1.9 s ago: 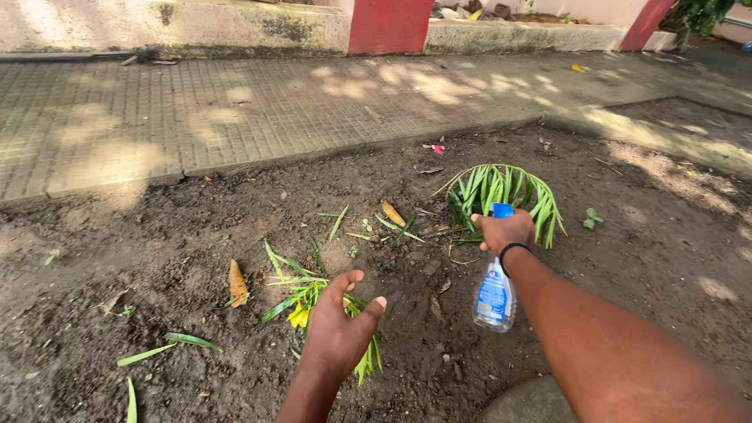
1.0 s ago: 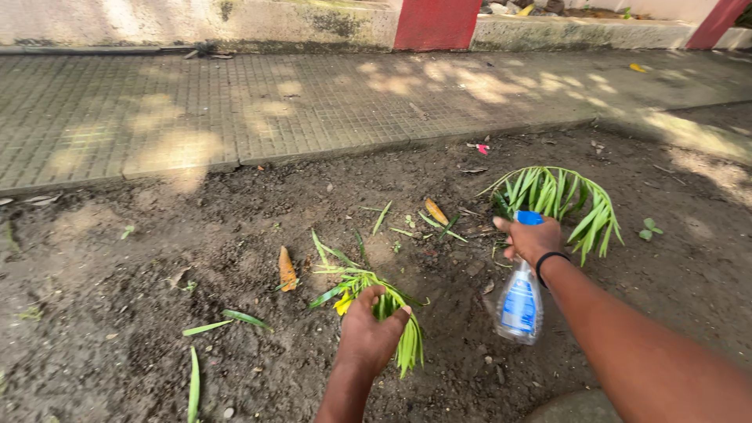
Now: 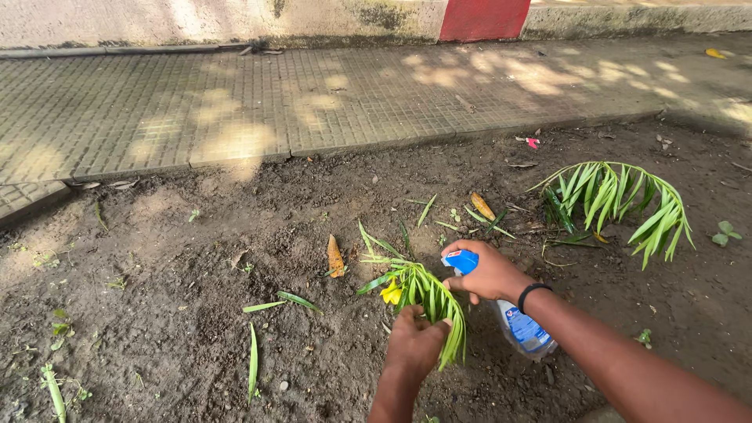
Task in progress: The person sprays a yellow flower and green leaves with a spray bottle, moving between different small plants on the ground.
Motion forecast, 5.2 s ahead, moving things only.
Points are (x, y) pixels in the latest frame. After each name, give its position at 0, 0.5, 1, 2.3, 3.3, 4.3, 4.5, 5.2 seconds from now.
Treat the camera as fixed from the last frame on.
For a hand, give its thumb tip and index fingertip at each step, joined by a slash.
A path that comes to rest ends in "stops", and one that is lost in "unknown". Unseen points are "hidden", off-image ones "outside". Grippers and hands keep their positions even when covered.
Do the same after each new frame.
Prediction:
clear spray bottle with blue nozzle: (510, 313) (509, 308) (481, 293) outside outside outside outside outside
left hand: (447, 325)/(423, 311) (415, 317)/(392, 305) (389, 295)/(371, 285) outside outside outside outside outside
right hand: (445, 284)/(445, 260) (445, 271)/(448, 256) (407, 253)/(429, 255) outside outside outside outside outside

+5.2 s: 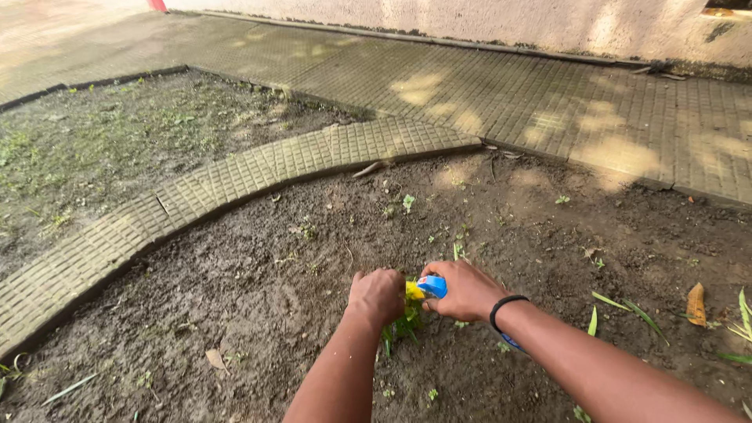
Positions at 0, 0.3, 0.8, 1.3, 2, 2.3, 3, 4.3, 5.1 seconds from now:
clear spray bottle with blue nozzle: (484, 317) (485, 322) (481, 314) (490, 324) (485, 327) (490, 323) (513, 321) (502, 317) (486, 309)
left hand: (397, 298)/(401, 295) (397, 297)/(405, 282) (402, 306)/(405, 286) (403, 304)/(401, 289) (404, 286)/(406, 270) (403, 289)/(408, 280) (403, 301)/(401, 290) (401, 295)/(403, 285) (407, 295)/(409, 278)
right hand: (426, 308)/(426, 279) (430, 314)/(428, 284) (431, 304)/(435, 292) (428, 290)/(442, 283) (419, 291)/(433, 283) (424, 285)/(439, 285) (450, 294)/(463, 298) (442, 305)/(470, 304) (448, 298)/(465, 300)

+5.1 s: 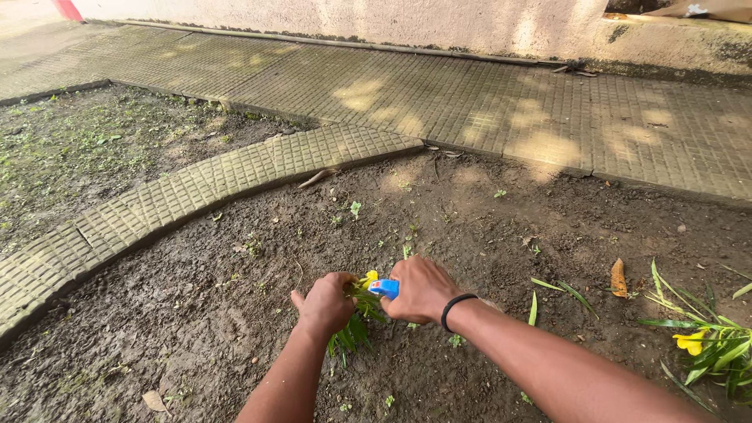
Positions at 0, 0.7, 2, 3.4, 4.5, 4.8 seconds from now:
clear spray bottle with blue nozzle: (429, 305) (441, 325) (439, 339) (434, 332) (428, 328) (429, 317)
left hand: (355, 301)/(357, 283) (349, 301)/(353, 289) (359, 315)/(360, 270) (323, 329)/(321, 319) (362, 304)/(359, 277) (349, 304)/(342, 285)
right hand: (392, 300)/(409, 299) (390, 302)/(404, 296) (372, 291)/(384, 290) (368, 304)/(378, 292) (352, 304)/(368, 286) (356, 297)/(369, 286)

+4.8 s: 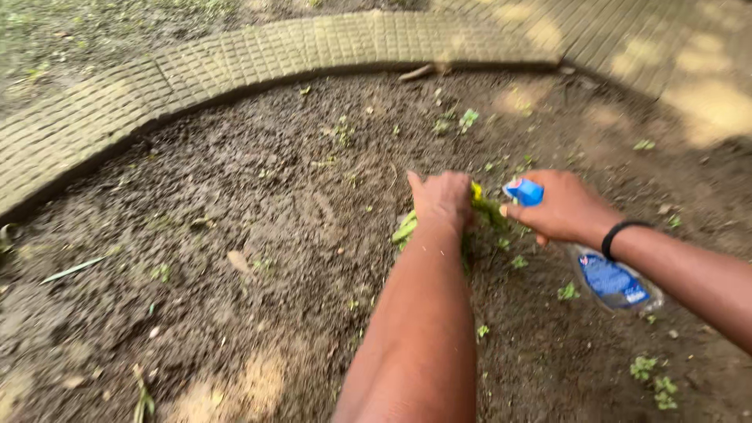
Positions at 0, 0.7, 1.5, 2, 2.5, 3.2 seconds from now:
clear spray bottle with blue nozzle: (590, 256) (578, 249) (557, 283) (586, 288) (618, 259) (596, 232)
small leafy plant with yellow flower: (468, 214) (473, 213) (460, 232) (475, 228) (497, 220) (489, 222)
left hand: (468, 217)/(463, 195) (454, 220)/(454, 195) (481, 194)/(473, 193) (492, 221)/(494, 204) (518, 219)/(528, 207) (517, 214)/(525, 203)
right hand: (504, 210)/(515, 204) (507, 210)/(505, 196) (507, 250)/(504, 227) (534, 258)/(536, 250) (565, 246)/(562, 242) (539, 231)/(567, 238)

